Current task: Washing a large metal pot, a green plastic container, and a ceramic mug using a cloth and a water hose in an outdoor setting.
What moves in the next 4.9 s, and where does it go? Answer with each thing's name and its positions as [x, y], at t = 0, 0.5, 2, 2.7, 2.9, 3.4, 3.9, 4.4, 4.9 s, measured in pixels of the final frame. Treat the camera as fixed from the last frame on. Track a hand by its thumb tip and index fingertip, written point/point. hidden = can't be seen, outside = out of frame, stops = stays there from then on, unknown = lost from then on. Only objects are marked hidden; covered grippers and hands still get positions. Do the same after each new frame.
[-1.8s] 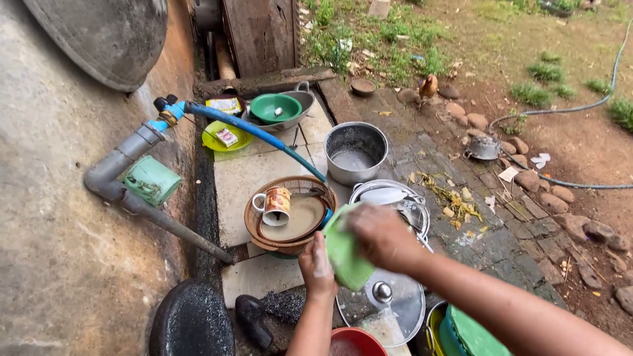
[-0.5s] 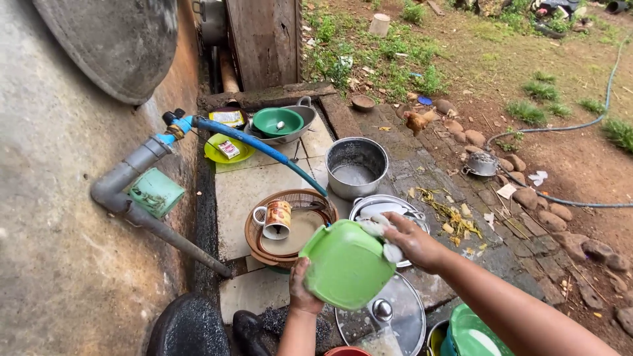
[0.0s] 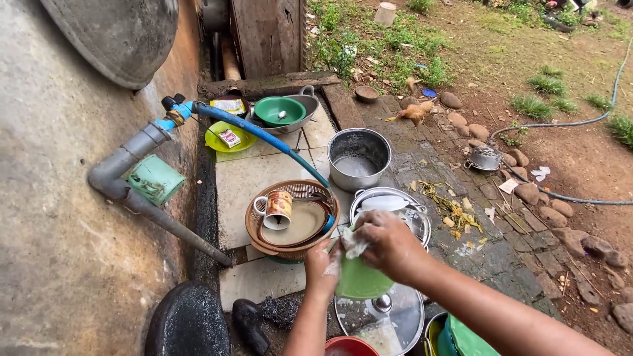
green square plastic container: [362, 272] [368, 265] [360, 260] [360, 262] [351, 251] [345, 258] [338, 245] [335, 236] [343, 237]
soapy white dishcloth: [354, 240] [390, 237] [370, 231] [395, 230] [398, 227] [385, 233] [373, 222] [354, 233] [383, 219]
left hand: [344, 243]/[344, 242] [336, 243]/[346, 261] [335, 250]/[337, 271] [311, 251]/[329, 271] [300, 243]/[322, 257] [289, 254]/[315, 242] [280, 250]/[298, 238] [281, 238]/[304, 236] [287, 236]/[312, 234]
right hand: [367, 248]/[360, 233] [381, 241]/[375, 229] [369, 235]/[374, 230] [387, 225]/[390, 220] [397, 207]/[391, 214] [379, 228]/[382, 220] [377, 221]/[375, 211] [358, 245]/[360, 236] [385, 211]/[383, 219]

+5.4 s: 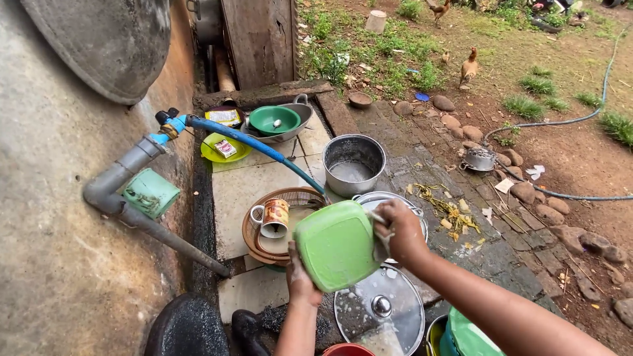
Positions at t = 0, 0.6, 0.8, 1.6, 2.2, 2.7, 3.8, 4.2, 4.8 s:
green square plastic container: [337, 246] [332, 244] [332, 247] [344, 248] [327, 239] [339, 239] [340, 269] [347, 255] [353, 251]
soapy white dishcloth: [380, 232] [388, 231] [396, 220] [389, 232] [389, 223] [393, 208] [330, 249] [371, 228] [360, 235]
left hand: [283, 247]/[306, 236] [283, 245]/[305, 237] [283, 247]/[304, 239] [300, 255]/[321, 261] [279, 252]/[301, 243] [299, 241]/[320, 246] [321, 245]/[343, 244] [333, 242]/[306, 224] [330, 256]/[318, 232]
right hand: [377, 224]/[374, 221] [396, 210]/[392, 217] [397, 208]/[400, 205] [381, 220]/[381, 216] [384, 204]/[377, 207] [396, 192]/[393, 198] [325, 297]/[331, 239] [366, 256]/[361, 219] [365, 239]/[361, 216]

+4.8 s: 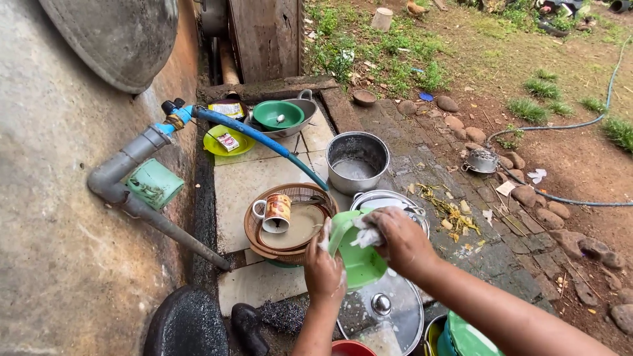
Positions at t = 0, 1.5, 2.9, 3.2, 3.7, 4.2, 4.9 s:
green square plastic container: [358, 249] [372, 261] [397, 264] [395, 266] [359, 247] stops
soapy white dishcloth: [367, 233] [383, 237] [401, 237] [398, 239] [376, 219] [385, 223] [378, 238]
left hand: [334, 253]/[323, 229] [337, 263]/[336, 236] [200, 112]/[190, 113] [202, 105]/[192, 105] [343, 260]/[327, 221] [339, 260]/[323, 230] [345, 257]/[332, 229]
right hand: [372, 238]/[368, 215] [383, 239]/[376, 222] [415, 234]/[404, 225] [414, 236]/[402, 225] [383, 225]/[374, 202] [382, 230]/[373, 221] [379, 240]/[370, 228]

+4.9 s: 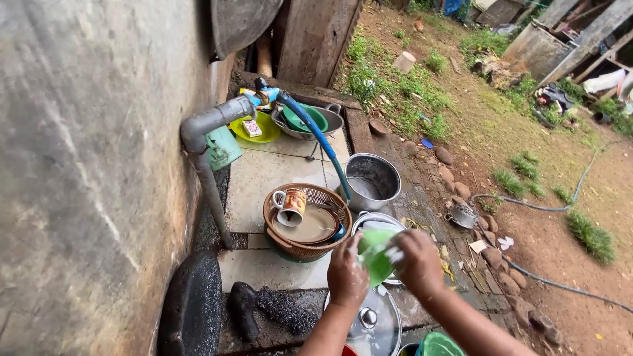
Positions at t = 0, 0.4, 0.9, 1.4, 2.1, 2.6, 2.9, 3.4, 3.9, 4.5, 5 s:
green square plastic container: [376, 256] [375, 256] [384, 254] [385, 262] [375, 263] [379, 275] [382, 278] [380, 278] [383, 288] stops
soapy white dishcloth: [394, 254] [373, 264] [419, 247] [370, 273] [393, 255] [388, 252] [398, 252] [400, 253] [386, 267] [391, 270] [400, 265]
left hand: [359, 263]/[357, 234] [365, 256]/[358, 232] [360, 258]/[355, 232] [373, 266]/[368, 232] [349, 259]/[353, 234] [351, 263]/[356, 242] [351, 264]/[359, 242] [356, 266]/[363, 246] [356, 263]/[359, 247] [362, 261]/[367, 247] [368, 264]/[372, 239]
right hand: [392, 256]/[389, 242] [379, 252]/[380, 242] [413, 249]/[414, 236] [381, 260]/[374, 254] [402, 249]/[396, 245] [401, 253]/[393, 237] [399, 254]/[397, 240] [404, 261]/[394, 248] [389, 257]/[383, 252] [395, 252]/[381, 255] [399, 273]/[387, 257]

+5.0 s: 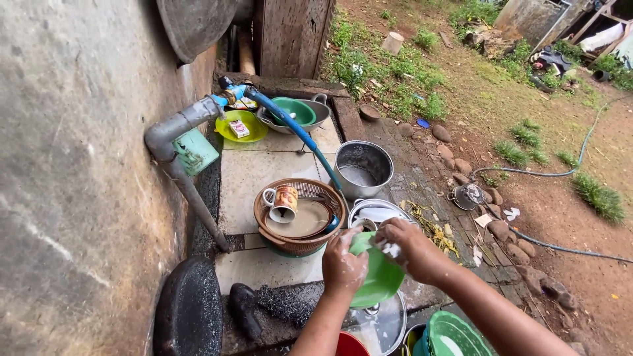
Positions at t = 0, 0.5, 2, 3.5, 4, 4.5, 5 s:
green square plastic container: [375, 270] [380, 268] [381, 249] [387, 246] [365, 245] [363, 238] [370, 241]
soapy white dishcloth: [391, 248] [378, 247] [401, 240] [358, 255] [373, 234] [351, 264] [341, 260]
left hand: [359, 252]/[360, 226] [359, 259]/[359, 234] [373, 253]/[357, 218] [345, 240]/[353, 247] [339, 239]/[346, 243] [335, 237]/[337, 242] [332, 244]/[333, 240]
right hand: [392, 257]/[377, 242] [392, 244]/[381, 232] [396, 235]/[394, 222] [362, 259]/[357, 257] [383, 247]/[374, 237] [374, 270]/[363, 261] [345, 270]/[338, 258]

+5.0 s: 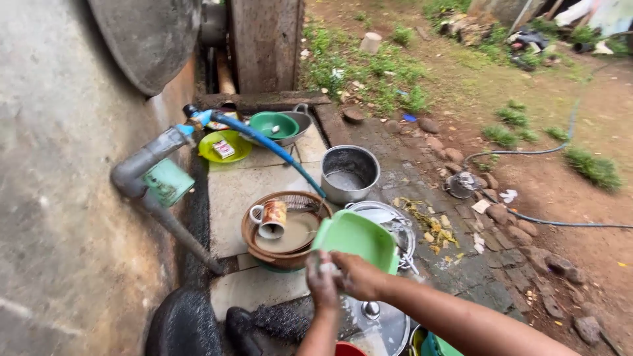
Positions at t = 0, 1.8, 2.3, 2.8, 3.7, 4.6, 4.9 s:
green square plastic container: [358, 245] hidden hidden [270, 236] [314, 221] stops
soapy white dishcloth: [330, 269] hidden hidden hidden [325, 245] [323, 248] [318, 246]

